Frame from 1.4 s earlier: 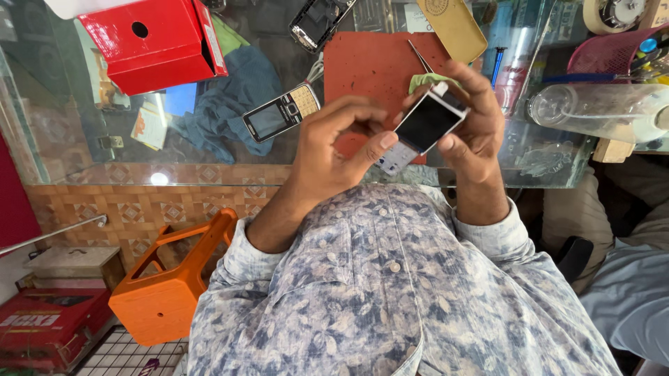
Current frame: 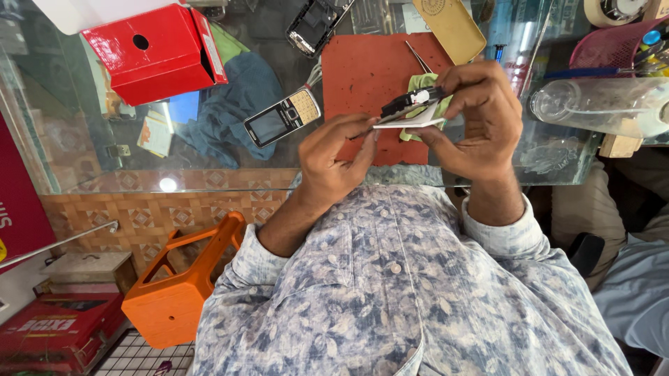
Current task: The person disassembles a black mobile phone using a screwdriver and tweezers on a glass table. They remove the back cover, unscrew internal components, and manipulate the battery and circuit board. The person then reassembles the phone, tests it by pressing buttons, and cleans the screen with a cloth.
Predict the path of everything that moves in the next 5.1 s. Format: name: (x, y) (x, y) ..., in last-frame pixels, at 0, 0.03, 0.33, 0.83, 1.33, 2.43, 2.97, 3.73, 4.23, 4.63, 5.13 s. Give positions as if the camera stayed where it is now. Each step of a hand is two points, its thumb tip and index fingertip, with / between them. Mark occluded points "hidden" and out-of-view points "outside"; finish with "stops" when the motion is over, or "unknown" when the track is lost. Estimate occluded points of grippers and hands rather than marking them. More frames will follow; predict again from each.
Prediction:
phone circuit board with screen: (410, 110) (409, 110) (411, 122) (404, 113) (387, 105) (393, 101) (399, 112) (379, 86) stops
left hand: (373, 132)/(369, 123) (373, 133)/(370, 124) (371, 138)/(368, 132) (370, 134)/(365, 128) (369, 131)/(365, 121) (367, 148)/(381, 118) (365, 157)/(384, 126) (356, 123)/(365, 98) (364, 112)/(369, 89) stops
right hand: (416, 124)/(450, 110) (414, 124)/(448, 106) (424, 127)/(456, 108) (408, 129)/(433, 103) (390, 132)/(404, 124) (376, 161)/(393, 134) (387, 184)/(408, 175) (377, 135)/(386, 127) (372, 126)/(384, 102) (370, 122)/(387, 93) (378, 120)/(388, 99)

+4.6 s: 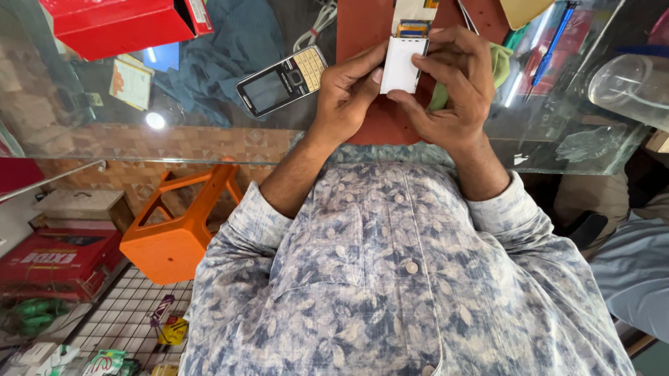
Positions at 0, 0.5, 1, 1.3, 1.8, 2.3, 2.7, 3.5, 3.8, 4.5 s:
phone circuit board with screen: (409, 42) (411, 45) (420, 45) (424, 47) (463, 73) (500, 112) (499, 114) (439, 53) (397, 38) (402, 5)
left hand: (383, 72)/(393, 41) (382, 78)/(392, 45) (384, 82)/(398, 49) (387, 86)/(405, 53) (413, 117)/(414, 67) (443, 171)/(439, 112) (449, 186)/(445, 124) (399, 103)/(411, 82) (383, 80)/(384, 57) (416, 37)/outside
right hand: (390, 91)/(417, 56) (401, 90)/(418, 65) (473, 19)/outside (472, 14)/(480, 4) (477, 46)/(496, 23) (545, 53)/(524, 49) (581, 70)/(514, 42) (437, 23)/outside (404, 14)/outside (455, 21)/outside

